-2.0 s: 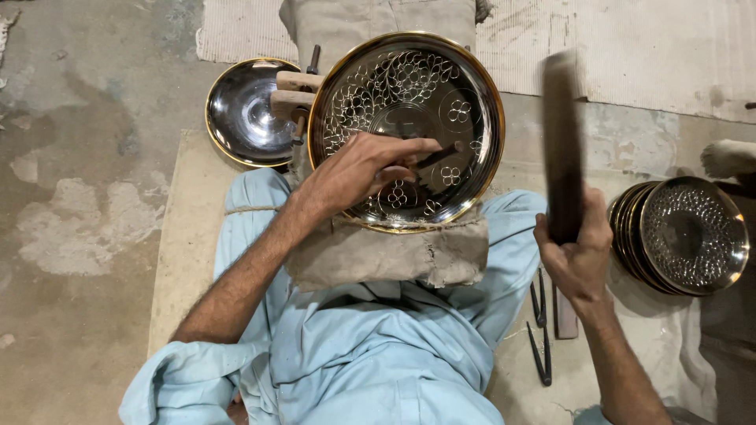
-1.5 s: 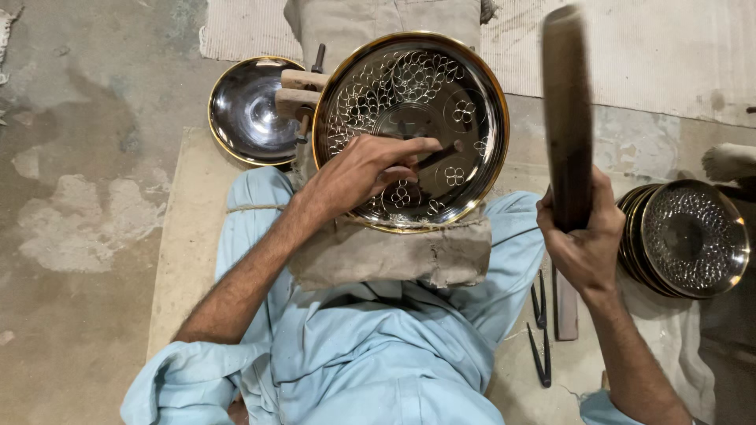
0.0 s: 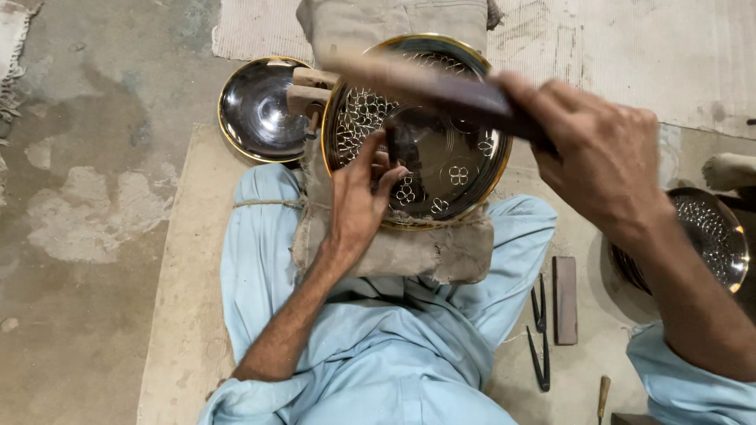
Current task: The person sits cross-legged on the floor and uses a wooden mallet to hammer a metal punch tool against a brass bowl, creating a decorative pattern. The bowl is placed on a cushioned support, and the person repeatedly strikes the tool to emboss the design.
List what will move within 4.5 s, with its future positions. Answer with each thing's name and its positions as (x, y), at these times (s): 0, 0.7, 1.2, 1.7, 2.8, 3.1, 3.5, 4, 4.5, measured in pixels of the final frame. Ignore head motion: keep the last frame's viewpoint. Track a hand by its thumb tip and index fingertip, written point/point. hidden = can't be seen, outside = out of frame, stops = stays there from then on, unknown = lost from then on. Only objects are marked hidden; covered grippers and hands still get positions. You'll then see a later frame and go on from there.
wooden mallet stick: (455, 94) (458, 117) (486, 135) (508, 182) (505, 162) (548, 151) (529, 168) (534, 99) (412, 65)
dark metal punch: (392, 146) (402, 149) (425, 155) (437, 181) (429, 159) (434, 157) (423, 153) (402, 139) (371, 156)
left hand: (404, 168)/(389, 130) (405, 172)/(399, 130) (413, 178)/(429, 135) (418, 186)/(451, 173) (414, 179)/(444, 146) (409, 177)/(438, 139) (409, 175)/(429, 134) (401, 164)/(399, 127) (390, 166)/(373, 150)
right hand: (526, 129)/(507, 79) (534, 141)/(511, 98) (545, 183)/(548, 147) (520, 227)/(539, 203) (543, 213)/(559, 173) (540, 195)/(566, 156) (531, 189)/(539, 151) (534, 152)/(523, 90) (500, 116)/(472, 60)

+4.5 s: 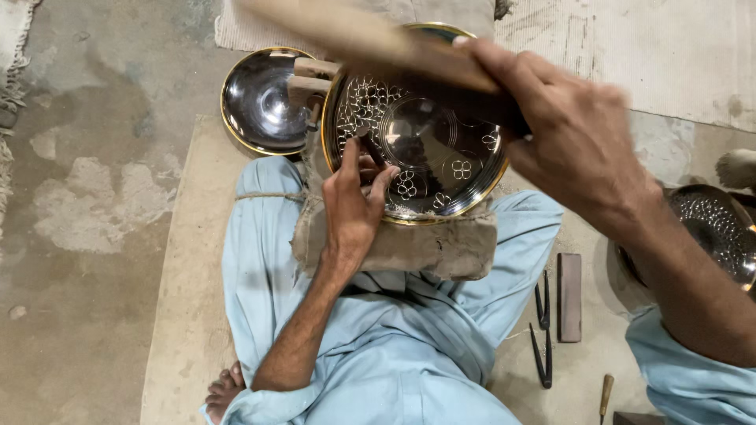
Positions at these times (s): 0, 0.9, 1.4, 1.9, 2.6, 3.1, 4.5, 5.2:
wooden mallet stick: (413, 61) (478, 119) (495, 123) (509, 145) (516, 209) (574, 160) (523, 91) (496, 65)
dark metal punch: (373, 153) (395, 148) (423, 149) (434, 158) (438, 189) (409, 135) (408, 144) (385, 148)
left hand: (393, 164)/(375, 147) (402, 172)/(390, 132) (413, 175)/(424, 135) (414, 182)/(429, 145) (420, 188)/(453, 185) (405, 169)/(409, 125) (402, 171)/(403, 128) (394, 171)/(372, 129)
right hand: (503, 114)/(474, 56) (523, 133)/(495, 87) (548, 181)/(551, 141) (560, 194)/(571, 154) (524, 245)/(546, 223) (542, 222)/(575, 188) (570, 148)/(572, 82) (557, 129)/(546, 90)

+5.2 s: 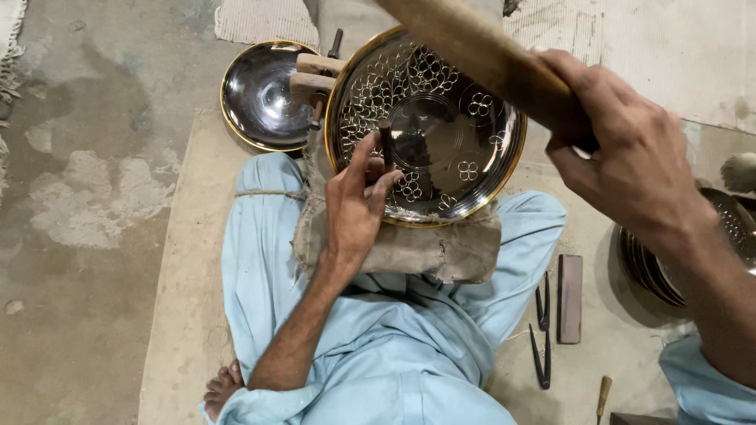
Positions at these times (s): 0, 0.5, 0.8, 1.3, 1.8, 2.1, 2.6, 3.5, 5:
wooden mallet stick: (502, 68) (485, 98) (522, 116) (526, 121) (506, 130) (569, 146) (604, 226) (532, 139) (531, 142)
dark metal punch: (387, 150) (376, 161) (375, 162) (389, 155) (417, 152) (433, 159) (446, 192) (405, 145) (393, 150)
left hand: (396, 173)/(374, 130) (396, 176)/(370, 142) (395, 181)/(368, 141) (402, 179)/(382, 137) (407, 178)/(416, 137) (415, 185)/(432, 144) (412, 190)/(455, 178) (399, 178)/(401, 133) (397, 176)/(390, 135)
right hand: (562, 134)/(552, 95) (553, 143)/(529, 78) (552, 134)/(514, 84) (553, 133)/(520, 84) (560, 162)/(553, 107) (552, 191)/(567, 151) (533, 237)/(546, 221) (562, 182)/(578, 129) (559, 160)/(533, 111)

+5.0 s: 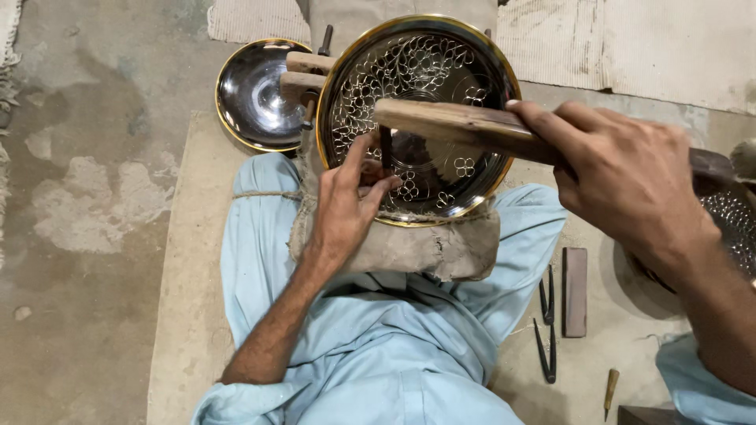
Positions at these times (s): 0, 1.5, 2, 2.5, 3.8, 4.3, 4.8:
wooden mallet stick: (526, 138) (536, 178) (541, 118) (534, 131) (545, 136) (511, 185) (524, 216)
dark metal punch: (386, 150) (388, 150) (382, 153) (391, 151) (425, 157) (436, 173) (418, 171)
left hand: (391, 176)/(383, 135) (398, 174)/(388, 131) (397, 179)/(380, 140) (399, 177)/(389, 135) (410, 189)/(423, 144) (411, 200)/(441, 159) (391, 191)/(437, 160)
right hand: (555, 155)/(527, 106) (537, 225)/(560, 188) (558, 139)/(521, 90) (557, 140)/(522, 93) (557, 200)/(578, 133) (547, 225)/(557, 177) (536, 257)/(551, 214)

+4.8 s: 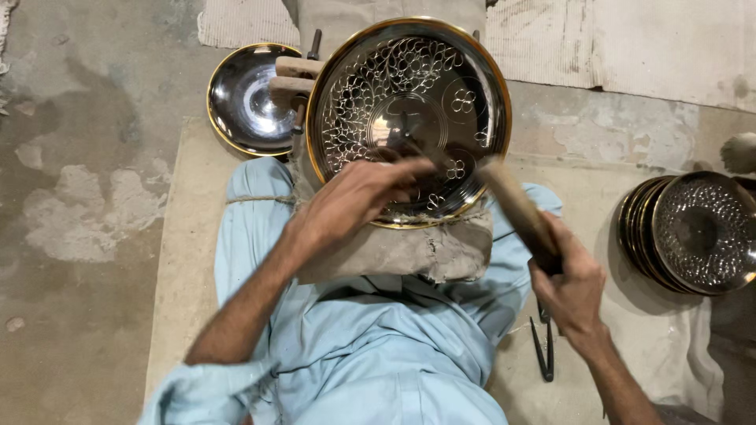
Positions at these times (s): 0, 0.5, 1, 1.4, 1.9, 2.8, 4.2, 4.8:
wooden mallet stick: (523, 218) (501, 143) (527, 127) (477, 82) (532, 153) (584, 232) (502, 131) (540, 133)
dark metal punch: (416, 175) (379, 160) (369, 168) (369, 168) (445, 184) (453, 198) (392, 163) (394, 168)
left hand: (390, 194)/(434, 163) (387, 187)/(374, 144) (381, 189)/(364, 150) (387, 188)/(363, 159) (417, 202)/(449, 170) (416, 201)/(454, 182) (400, 190)/(385, 146) (400, 190)/(388, 150)
right hand: (536, 259)/(550, 215) (551, 190)/(541, 134) (550, 141)/(498, 89) (539, 137)/(499, 76) (564, 211)/(581, 151) (543, 248)/(569, 225) (569, 178)/(549, 122) (572, 149)/(541, 116)

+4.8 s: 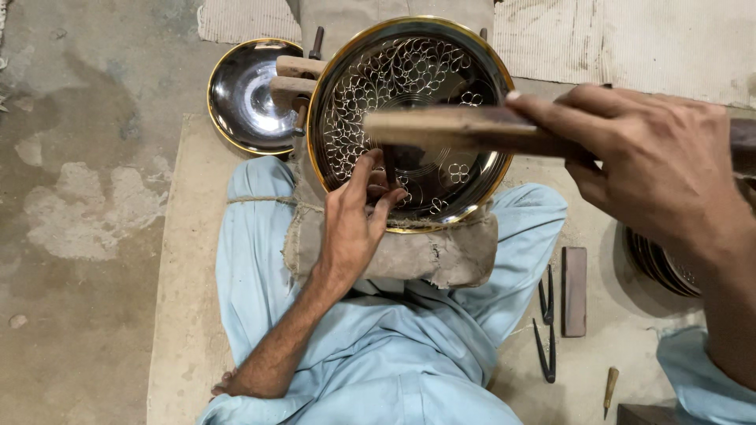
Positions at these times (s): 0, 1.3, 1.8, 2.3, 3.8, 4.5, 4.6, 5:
wooden mallet stick: (537, 132) (568, 182) (602, 252) (532, 243) (524, 179) (522, 119) (487, 96) (506, 112)
dark metal punch: (390, 168) (436, 183) (452, 213) (441, 189) (409, 168) (381, 173) (381, 171) (386, 168)
left hand: (396, 190)/(383, 150) (417, 209)/(439, 166) (419, 216)/(457, 197) (419, 208)/(456, 173) (405, 194)/(410, 149) (399, 195)/(376, 155) stops
right hand: (570, 149)/(539, 115) (559, 225)/(580, 174) (534, 270)/(565, 243) (531, 284)/(558, 241) (564, 214)/(559, 163) (558, 138)/(526, 89) (553, 146)/(518, 120) (557, 143)/(524, 86)

